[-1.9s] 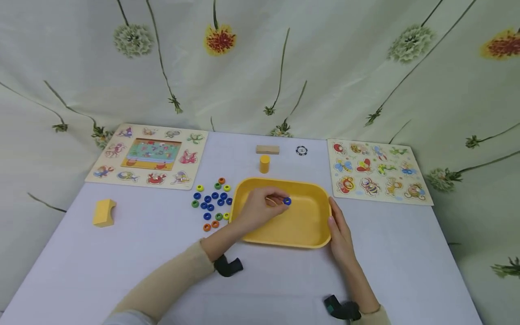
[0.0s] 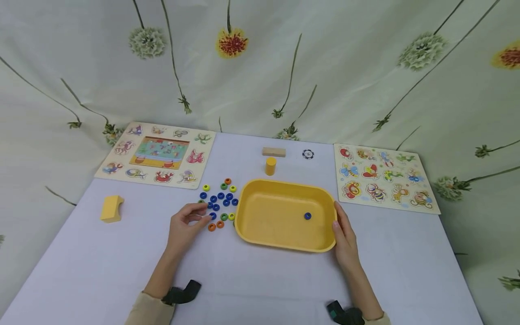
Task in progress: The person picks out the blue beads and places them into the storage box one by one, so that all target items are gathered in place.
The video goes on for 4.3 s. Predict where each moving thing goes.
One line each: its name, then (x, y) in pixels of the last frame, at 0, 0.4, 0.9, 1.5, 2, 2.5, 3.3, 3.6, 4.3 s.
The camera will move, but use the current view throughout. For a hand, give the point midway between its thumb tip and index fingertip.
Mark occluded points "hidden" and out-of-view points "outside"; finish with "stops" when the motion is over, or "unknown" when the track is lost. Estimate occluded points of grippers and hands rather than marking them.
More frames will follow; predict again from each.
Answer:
blue bead: (213, 216) (213, 216) (212, 214) (242, 207) (301, 202) (303, 214) stops
orange bead: (212, 227) (212, 227) (215, 235) hidden hidden hidden (208, 245) stops
left hand: (199, 210) (204, 213) (205, 212) (235, 206) (292, 203) (294, 214) (194, 187) (193, 197) (200, 202)

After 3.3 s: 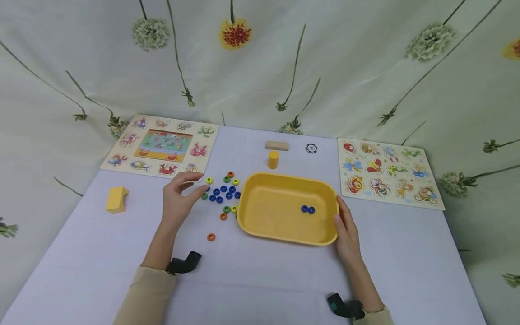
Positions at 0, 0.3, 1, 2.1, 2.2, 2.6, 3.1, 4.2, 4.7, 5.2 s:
blue bead: (212, 198) (212, 198) (211, 196) (299, 207) stops
blue bead: (207, 189) (207, 189) (207, 189) (207, 189) (207, 189) (207, 189) (207, 189) (205, 185) (269, 187) (293, 208)
left hand: (196, 180) (196, 190) (203, 195) (290, 208) (291, 209) (282, 201) (193, 177) (196, 183) (259, 188) (283, 208)

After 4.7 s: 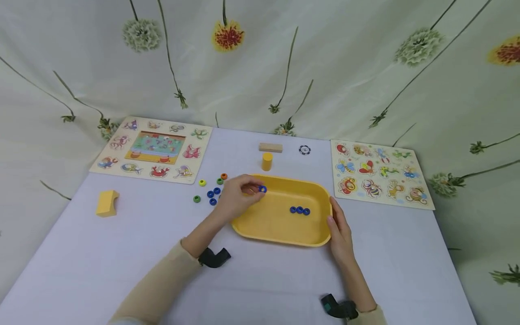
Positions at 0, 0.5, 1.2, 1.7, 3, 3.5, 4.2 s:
blue bead: (262, 189) (287, 209) (290, 213) stops
blue bead: (213, 201) (213, 201) (213, 201) (213, 201) (279, 195) (286, 205) (288, 205)
left hand: (253, 189) (277, 210) (259, 197) (201, 196) (269, 196) (276, 204) (201, 183)

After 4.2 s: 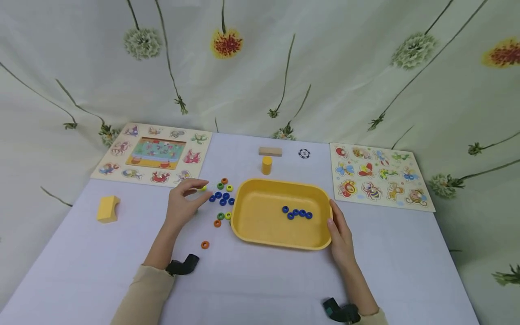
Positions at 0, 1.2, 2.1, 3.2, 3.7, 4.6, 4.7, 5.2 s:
blue bead: (212, 199) (211, 196) (282, 210) stops
blue bead: (218, 195) (218, 195) (218, 195) (218, 195) (218, 195) (281, 208) (282, 212) (284, 216)
left hand: (201, 187) (204, 194) (272, 211) (205, 188) (210, 193) (271, 209) (274, 213) (275, 216)

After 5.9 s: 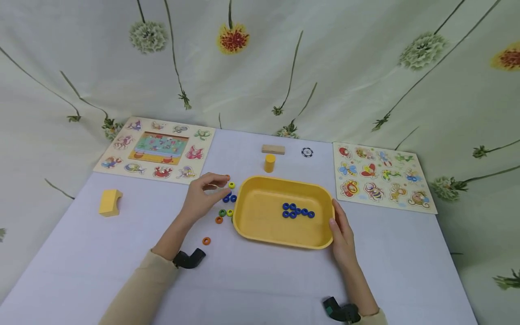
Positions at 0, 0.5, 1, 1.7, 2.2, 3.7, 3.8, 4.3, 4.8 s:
blue bead: (226, 200) (226, 200) (225, 194) (280, 204) (283, 210) stops
blue bead: (229, 194) (229, 194) (229, 194) (229, 194) (229, 194) (229, 194) (230, 192) (235, 182) (276, 200)
left hand: (221, 185) (216, 195) (217, 192) (270, 205) (274, 211) (221, 192) (221, 192) (228, 182) (268, 201)

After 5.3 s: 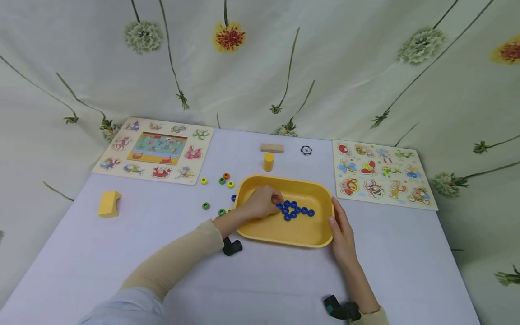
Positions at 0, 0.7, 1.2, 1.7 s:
left hand: (271, 206) (221, 178) (226, 194) (223, 192)

